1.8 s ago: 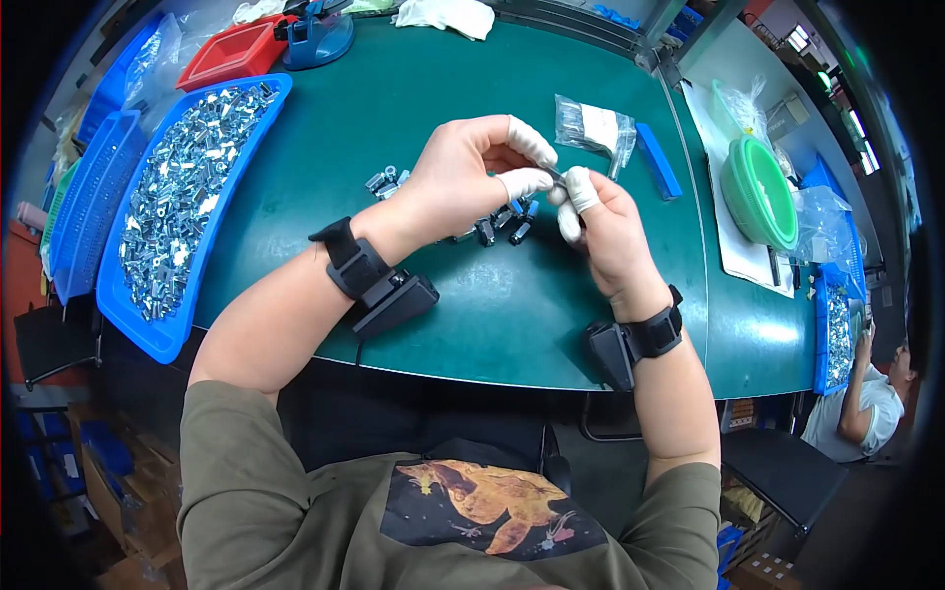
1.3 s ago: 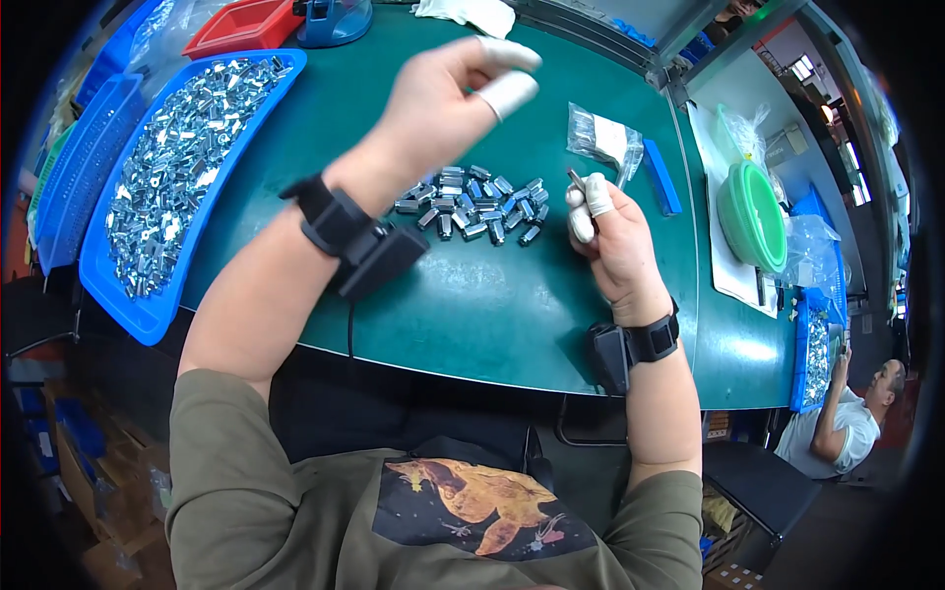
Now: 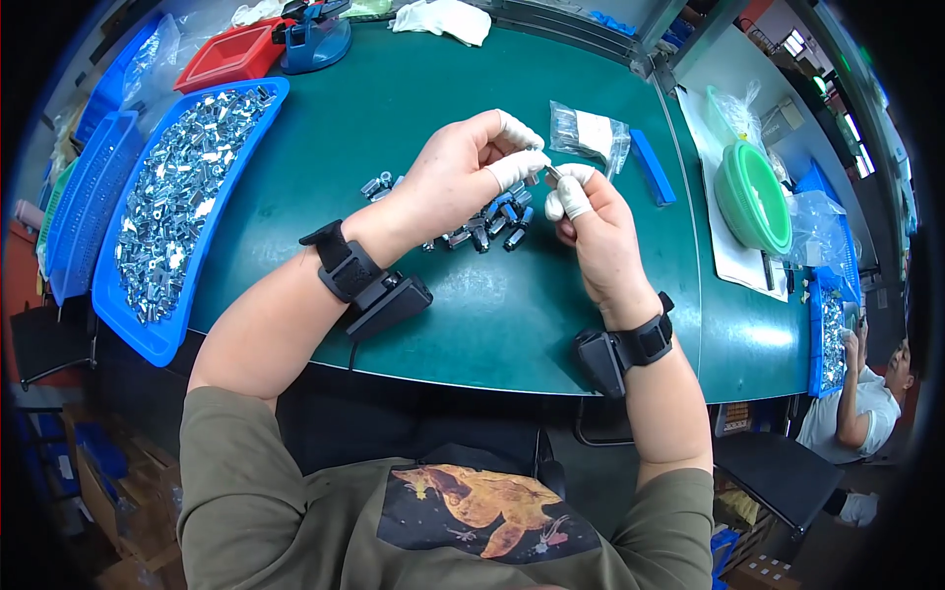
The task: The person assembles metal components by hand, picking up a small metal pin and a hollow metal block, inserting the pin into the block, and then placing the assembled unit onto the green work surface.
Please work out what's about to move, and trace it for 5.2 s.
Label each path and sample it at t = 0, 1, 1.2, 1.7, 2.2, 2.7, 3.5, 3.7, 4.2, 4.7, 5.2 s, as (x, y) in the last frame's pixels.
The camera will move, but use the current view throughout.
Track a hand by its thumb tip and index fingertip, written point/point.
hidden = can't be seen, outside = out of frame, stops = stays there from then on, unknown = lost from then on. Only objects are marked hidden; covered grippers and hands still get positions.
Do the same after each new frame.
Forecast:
thin metal pin: (554, 173) (565, 172) (561, 169) (541, 173) (550, 192) (562, 164) (534, 183) (541, 177) (533, 192) (543, 178) (533, 185)
hollow metal block: hidden hidden hidden (494, 122) (538, 187) hidden hidden hidden hidden hidden hidden
left hand: (535, 165)/(537, 153) (239, 75)/(220, 74) (321, 54)/(309, 44) (500, 140)/(498, 135) (542, 193)/(544, 182) (489, 184)/(484, 170) (514, 157)/(519, 163) (514, 164)/(520, 163) (517, 188)/(518, 170) (521, 186)/(526, 167) (523, 194)/(526, 176)
right hand: (566, 174)/(547, 176) (583, 172)/(563, 191) (579, 171)/(559, 188) (558, 181)/(541, 184) (563, 187)/(545, 203) (578, 174)/(558, 181) (548, 185)/(537, 192) (553, 179)/(539, 186) (547, 192)/(533, 207) (565, 172)/(541, 187) (544, 182)/(530, 200)

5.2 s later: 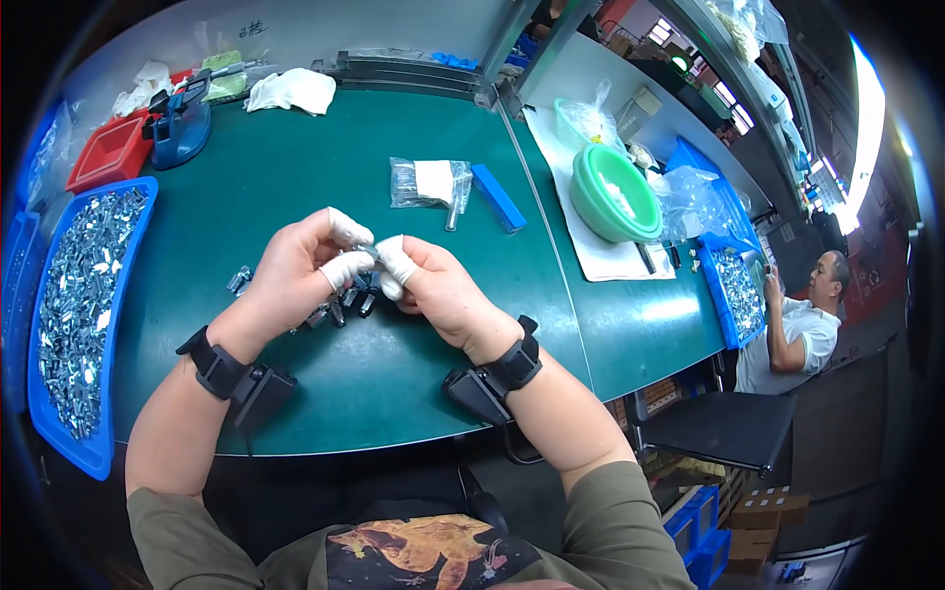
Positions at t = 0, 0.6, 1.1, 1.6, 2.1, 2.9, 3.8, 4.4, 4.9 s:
thin metal pin: (372, 251) (366, 255) (388, 238) (392, 231) (376, 241) (379, 257) (388, 231) (386, 226) hidden
hollow metal block: hidden hidden hidden hidden (361, 235) (361, 255) (360, 213) hidden hidden
left hand: (364, 262)/(364, 244) (351, 253)/(353, 237) (107, 180)/(93, 178) (338, 285)/(339, 271) (356, 242)/(367, 233) (363, 262)/(363, 236) (363, 233)/(362, 209) (347, 244)/(346, 233) (350, 234)/(352, 219)
right hand: (381, 246)/(372, 266) (374, 253)/(363, 270) (402, 235)/(390, 251) (404, 234)/(394, 244) (389, 241)/(381, 245) (387, 257)/(382, 267) (408, 230)/(396, 251) (403, 226)/(394, 239) unknown

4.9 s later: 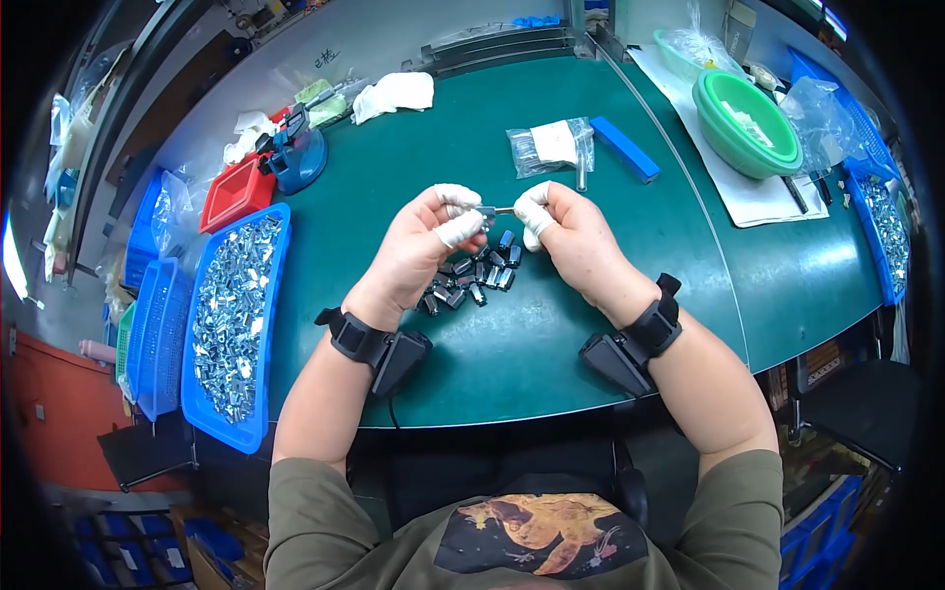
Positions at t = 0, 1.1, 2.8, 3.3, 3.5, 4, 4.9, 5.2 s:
thin metal pin: hidden (520, 211) (475, 221) (490, 221) (489, 216) (498, 222) (517, 207) (513, 218)
hollow metal block: hidden hidden (462, 219) (475, 219) (473, 214) (488, 224) hidden hidden
left hand: (473, 213)/(474, 198) (485, 220)/(473, 203) (472, 228)/(478, 213) (472, 225)/(471, 210) (472, 223)/(471, 210) (486, 233)/(485, 215) (495, 228)/(494, 216) (490, 217)/(491, 205)

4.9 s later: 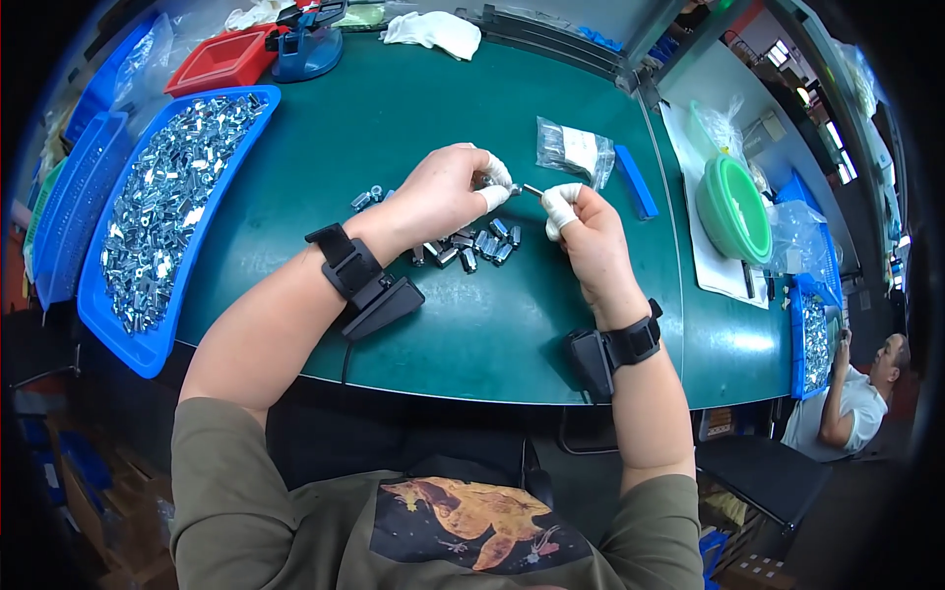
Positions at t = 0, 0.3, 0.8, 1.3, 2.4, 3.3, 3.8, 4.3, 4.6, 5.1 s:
thin metal pin: (533, 190) (526, 199) (537, 200) hidden (550, 188) (524, 207) (524, 211) (535, 194) (541, 184) (525, 193)
hollow metal block: (511, 187) (508, 194) (519, 191) (545, 202) hidden hidden hidden hidden hidden hidden
hollow metal block: hidden hidden hidden hidden hidden (512, 204) (514, 207) (520, 186) hidden hidden
left hand: (502, 200)/(503, 189) (509, 189)/(515, 178) (523, 204)/(531, 188) (541, 217)/(544, 195) (442, 227)/(440, 212) (514, 215)/(517, 199) (522, 223)/(519, 196) (520, 199)/(516, 176) (479, 191)/(481, 177) (487, 188)/(485, 173)
right hand: (545, 198)/(542, 199) (541, 201)/(539, 204) (554, 198)/(541, 208) (560, 197)/(536, 213) (566, 188)/(548, 203) (535, 203)/(527, 207) (533, 205)/(520, 223) (539, 199)/(525, 215) (560, 188)/(543, 204) (541, 198)/(532, 208)

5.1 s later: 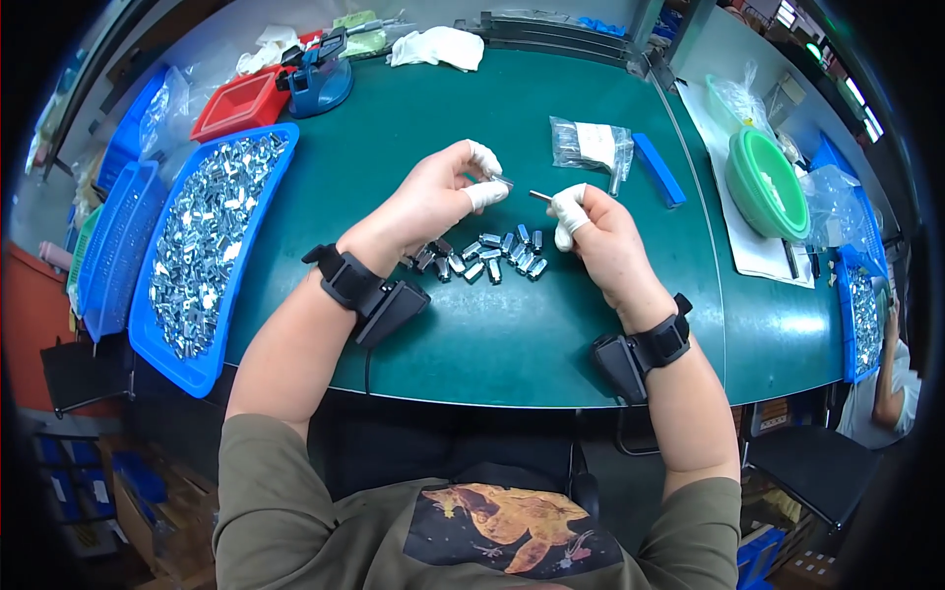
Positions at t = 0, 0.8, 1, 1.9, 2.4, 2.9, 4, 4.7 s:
thin metal pin: (540, 196) (522, 207) (508, 195) (548, 185) (568, 181) (570, 178) (554, 212) (552, 188)
hollow metal block: (502, 183) (506, 202) (492, 191) (509, 206) hidden hidden hidden hidden
hollow metal block: hidden hidden hidden hidden (421, 217) (444, 208) (534, 216) hidden
left hand: (503, 196)/(500, 181) (513, 213)/(510, 191) (503, 207)/(498, 183) (510, 218)/(510, 197) (235, 128)/(217, 133) (438, 213)/(428, 201) (547, 229)/(549, 210) (513, 242)/(515, 229)
right hand: (557, 199)/(550, 210) (536, 200)/(528, 217) (531, 192)/(523, 208) (519, 207)/(506, 220) (585, 180)/(567, 202) (584, 183)/(568, 198) (559, 204)/(548, 228) (564, 189)/(552, 201)

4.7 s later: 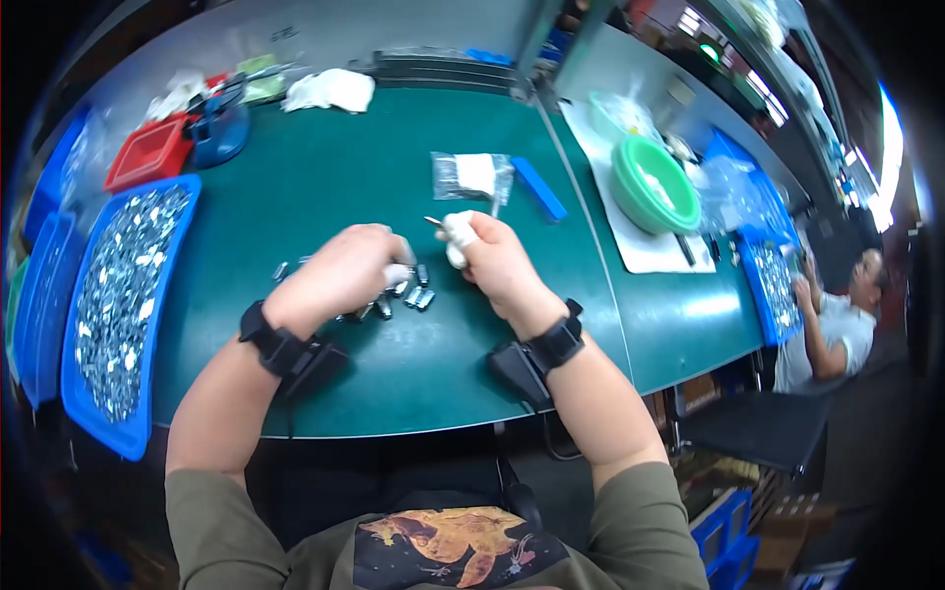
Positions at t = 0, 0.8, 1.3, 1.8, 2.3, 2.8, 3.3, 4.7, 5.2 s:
thin metal pin: (434, 221) (405, 226) (414, 235) (428, 229) (434, 245) hidden hidden (435, 223) (444, 213)
hollow metal block: hidden (393, 215) (402, 229) (409, 222) (419, 243) (432, 259) (430, 239) hidden hidden
hollow metal block: hidden hidden hidden hidden hidden hidden hidden (394, 197) (433, 251)
left hand: (401, 277)/(403, 265) (384, 212)/(392, 207) (401, 235)/(398, 226) (408, 232)/(403, 217) (417, 256)/(409, 242) (434, 276)/(421, 257) (425, 247)/(414, 232) (395, 200)/(404, 188) (429, 260)/(430, 243)
right hand: (446, 221)/(435, 234) (415, 228)/(414, 238) (426, 231)/(421, 248) (437, 228)/(425, 242) (447, 244)/(440, 271) (455, 232)/(440, 253) (457, 229)/(444, 246) (449, 222)/(440, 230) (450, 228)/(437, 248)

